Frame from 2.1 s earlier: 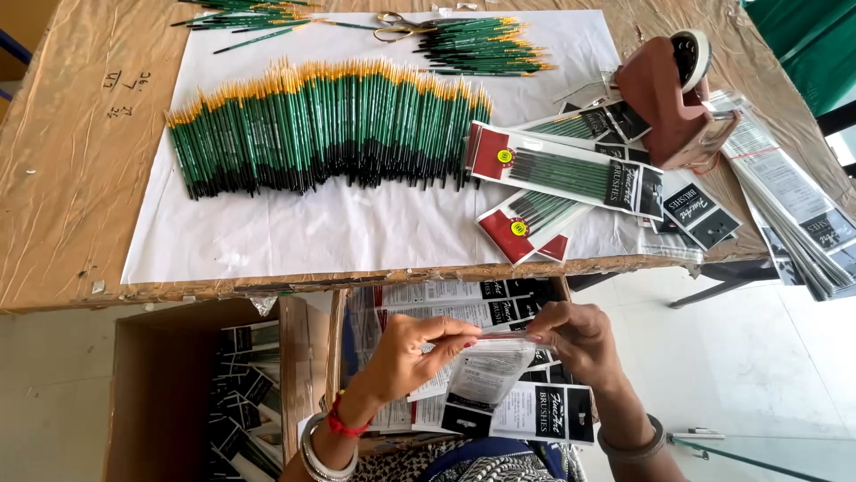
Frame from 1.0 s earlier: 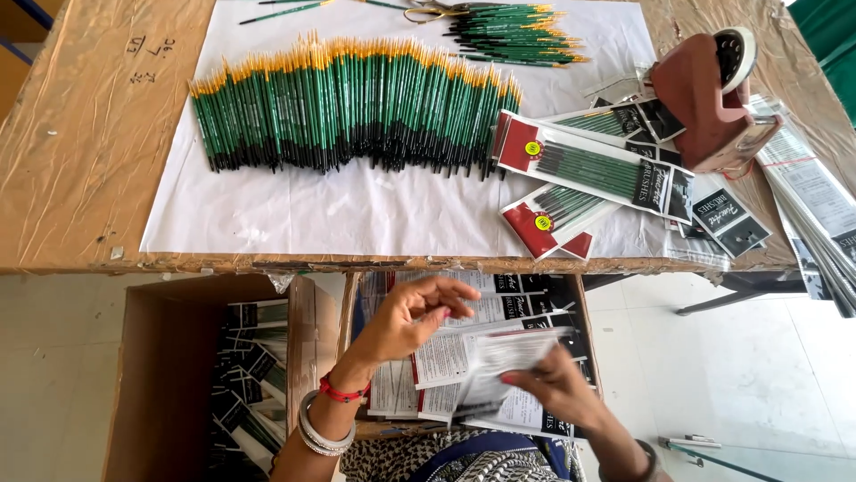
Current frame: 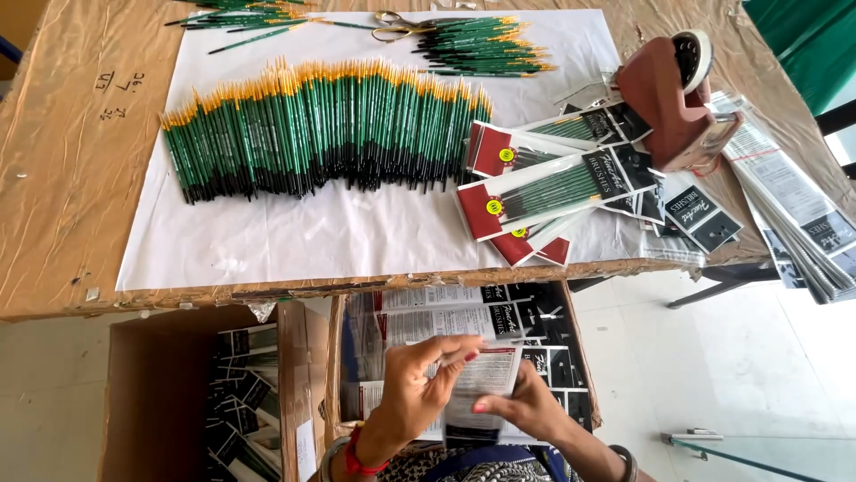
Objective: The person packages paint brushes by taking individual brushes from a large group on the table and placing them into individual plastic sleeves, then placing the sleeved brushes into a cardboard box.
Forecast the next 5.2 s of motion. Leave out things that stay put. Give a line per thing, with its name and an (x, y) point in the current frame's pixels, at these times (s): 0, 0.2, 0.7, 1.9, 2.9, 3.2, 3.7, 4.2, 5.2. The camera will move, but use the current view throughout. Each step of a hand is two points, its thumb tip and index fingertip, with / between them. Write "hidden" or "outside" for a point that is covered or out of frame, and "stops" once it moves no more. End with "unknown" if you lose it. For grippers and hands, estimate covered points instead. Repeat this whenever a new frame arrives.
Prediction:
clear packet of green brushes: (481, 386) (489, 372) (510, 375) (486, 382) (548, 219) (566, 172) stops
clear packet of green brushes: hidden hidden hidden hidden (496, 352) (461, 376) (490, 362) (519, 376) (476, 350)
left hand: (469, 353)/(476, 340) (488, 335)/(502, 328) (511, 374)/(529, 341) (444, 368)/(459, 363) (421, 373)/(417, 343) (425, 370)/(428, 361) (469, 327)/(482, 308) (519, 354)/(515, 352) (473, 312)/(487, 291)
right hand: (481, 402)/(478, 353) (544, 340)/(554, 328) (539, 340)/(535, 331) (524, 363)/(521, 366) unknown

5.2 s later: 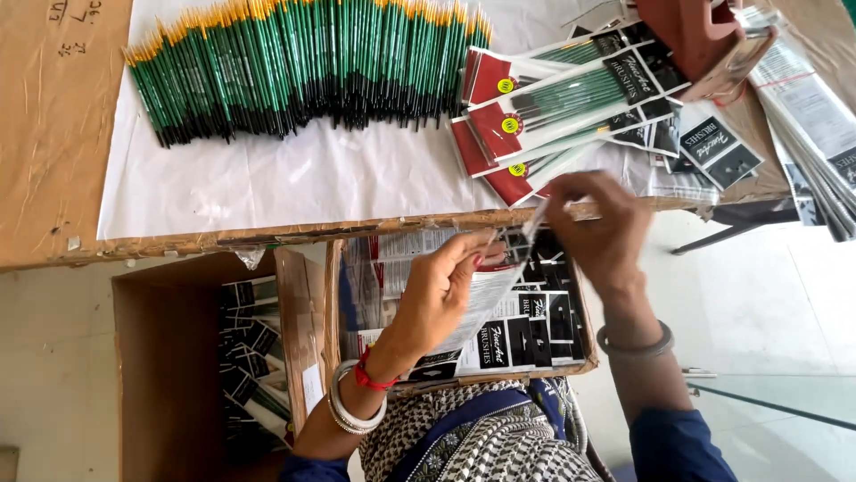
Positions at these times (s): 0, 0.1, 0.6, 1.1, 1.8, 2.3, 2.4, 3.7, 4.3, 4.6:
clear packet of green brushes: (481, 295) (459, 300) (463, 308) (466, 294) (458, 288) (565, 102) (555, 58) stops
clear packet of green brushes: hidden hidden hidden hidden (419, 342) (461, 346) (457, 329) (474, 305) (497, 307) (488, 307)
left hand: (478, 256)/(494, 234) (458, 253)/(472, 230) (447, 261)/(455, 252) (425, 257)/(436, 253) (423, 264)/(429, 253) (386, 333)/(390, 329) (394, 327)/(397, 323) (456, 280)/(455, 246) (494, 281)/(502, 255) (479, 283)/(490, 255)
right hand: (560, 200)/(563, 186) (656, 169)/(657, 157) (507, 271)/(507, 266) (503, 242)/(500, 244) (490, 284)/(490, 258) (553, 214)/(542, 187) (480, 307)/(463, 260) (510, 300)/(507, 300) (501, 276)/(495, 248) (668, 210)/(658, 211)

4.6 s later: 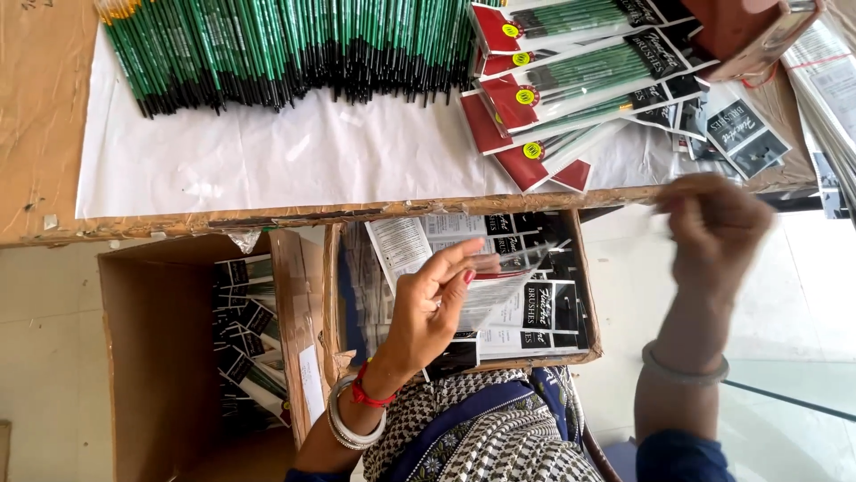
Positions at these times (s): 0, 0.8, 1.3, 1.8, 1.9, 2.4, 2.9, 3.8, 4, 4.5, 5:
clear packet of green brushes: (481, 301) (468, 302) (477, 292) (759, 249) (685, 122) (571, 65) stops
clear packet of green brushes: (408, 261) (408, 261) (408, 261) (417, 293) (419, 300) (443, 312) (457, 321) (446, 317) (442, 314) (468, 310) (464, 310)
left hand: (472, 275)/(483, 245) (432, 259)/(441, 250) (442, 264)/(452, 252) (389, 257)/(387, 244) (386, 255)/(368, 238) (438, 306)/(438, 280) (457, 271)/(466, 252) (434, 274)/(443, 246) (425, 276)/(432, 259) (420, 273)/(432, 270) (438, 277)/(438, 265)
right hand: (667, 197)/(657, 197) (508, 251)/(510, 251) (505, 248)/(507, 242) (714, 239)/(711, 210) (664, 159)/(676, 132) (450, 310)/(445, 279) (478, 275)/(470, 251) (504, 278)/(502, 257) (488, 272)/(485, 266) (503, 253)/(501, 256) (498, 258)/(495, 254)

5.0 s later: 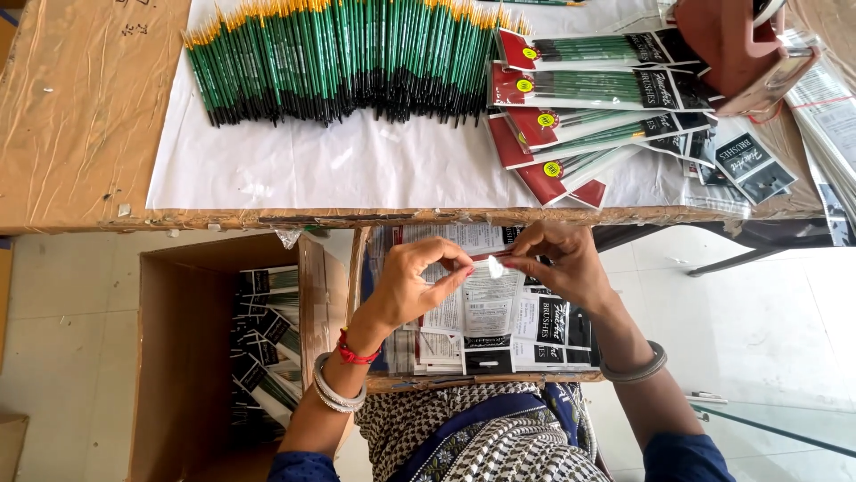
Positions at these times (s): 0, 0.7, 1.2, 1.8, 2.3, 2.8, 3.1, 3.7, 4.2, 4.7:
clear packet of green brushes: (490, 303) (619, 86) (593, 16) stops
clear packet of green brushes: (527, 317) (500, 310) (515, 297) (502, 309) (504, 295) (490, 295) (494, 296) (489, 297) (664, 340) (617, 115)
left hand: (465, 273)/(466, 262) (428, 285)/(434, 280) (497, 288)/(472, 238) (508, 272)/(520, 253) (492, 266)/(500, 237) (475, 254)/(479, 247) (464, 261)/(473, 256) (470, 262)/(469, 257) (431, 265)/(441, 266) (433, 269)/(438, 269)
right hand: (521, 262)/(518, 258) (599, 161)/(597, 133) (493, 328)/(489, 300) (529, 267)/(515, 236) (682, 244)/(668, 228) (527, 246)/(526, 243) (537, 250)/(533, 254) (520, 261)/(522, 257) (622, 314)/(599, 280) (495, 300)/(485, 262)

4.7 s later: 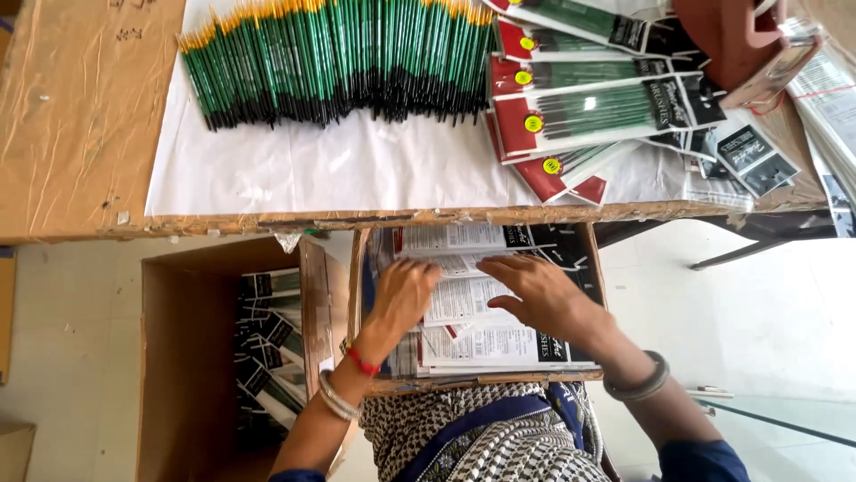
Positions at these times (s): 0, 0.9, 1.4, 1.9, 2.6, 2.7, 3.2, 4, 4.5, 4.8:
clear packet of green brushes: (461, 268) (493, 316) (493, 315) (507, 304) (509, 327) (511, 324) (491, 319) (488, 322) (483, 327) (455, 317)
left hand: (428, 272)/(433, 271) (480, 269)/(487, 259) (500, 283)/(513, 268) (486, 290)/(499, 262) (465, 307)/(478, 299) (464, 313)/(480, 308) (478, 288)/(476, 279) (479, 306)/(486, 284) (470, 285)/(470, 284) (445, 277)/(446, 277)
right hand: (491, 301)/(479, 262) (494, 335)/(493, 311) (509, 279)/(498, 251) (653, 254)/(643, 239) (550, 293)/(549, 298) (554, 298)/(552, 302) (528, 285)/(537, 276) (498, 284)/(500, 283) (517, 285)/(515, 284) (578, 279)/(572, 257)

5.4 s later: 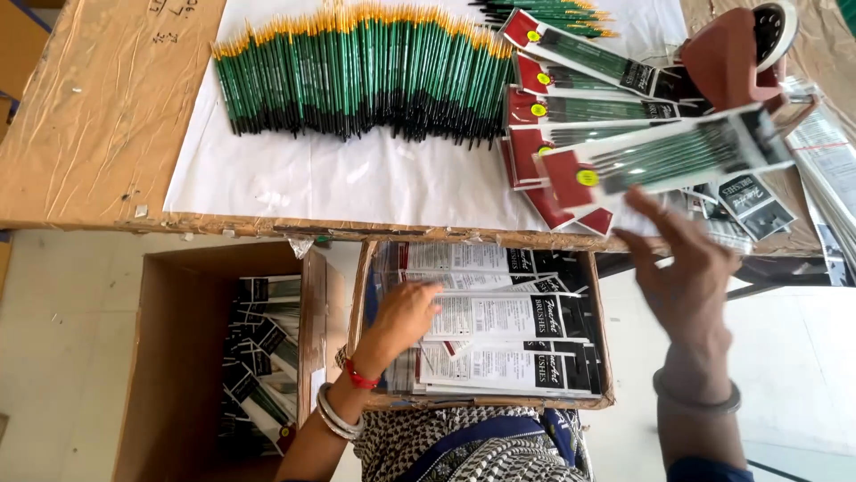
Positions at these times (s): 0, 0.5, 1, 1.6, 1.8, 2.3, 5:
clear packet of green brushes: (662, 155) (633, 190) stops
clear packet of green brushes: (502, 316) (480, 321) (509, 325) (516, 329) (509, 336) (513, 316) (604, 159)
left hand: (440, 304)/(443, 291) (428, 308)/(435, 312) (441, 340)/(427, 260) (507, 310)/(520, 284) (511, 320)/(523, 293) (493, 315)/(508, 289) outside/(403, 444)
right hand: (621, 234)/(628, 208) (485, 322)/(478, 288) (511, 346)/(509, 326) (531, 313)/(528, 292) (525, 319)/(521, 283) (691, 282)/(677, 272) (474, 330)/(471, 303)

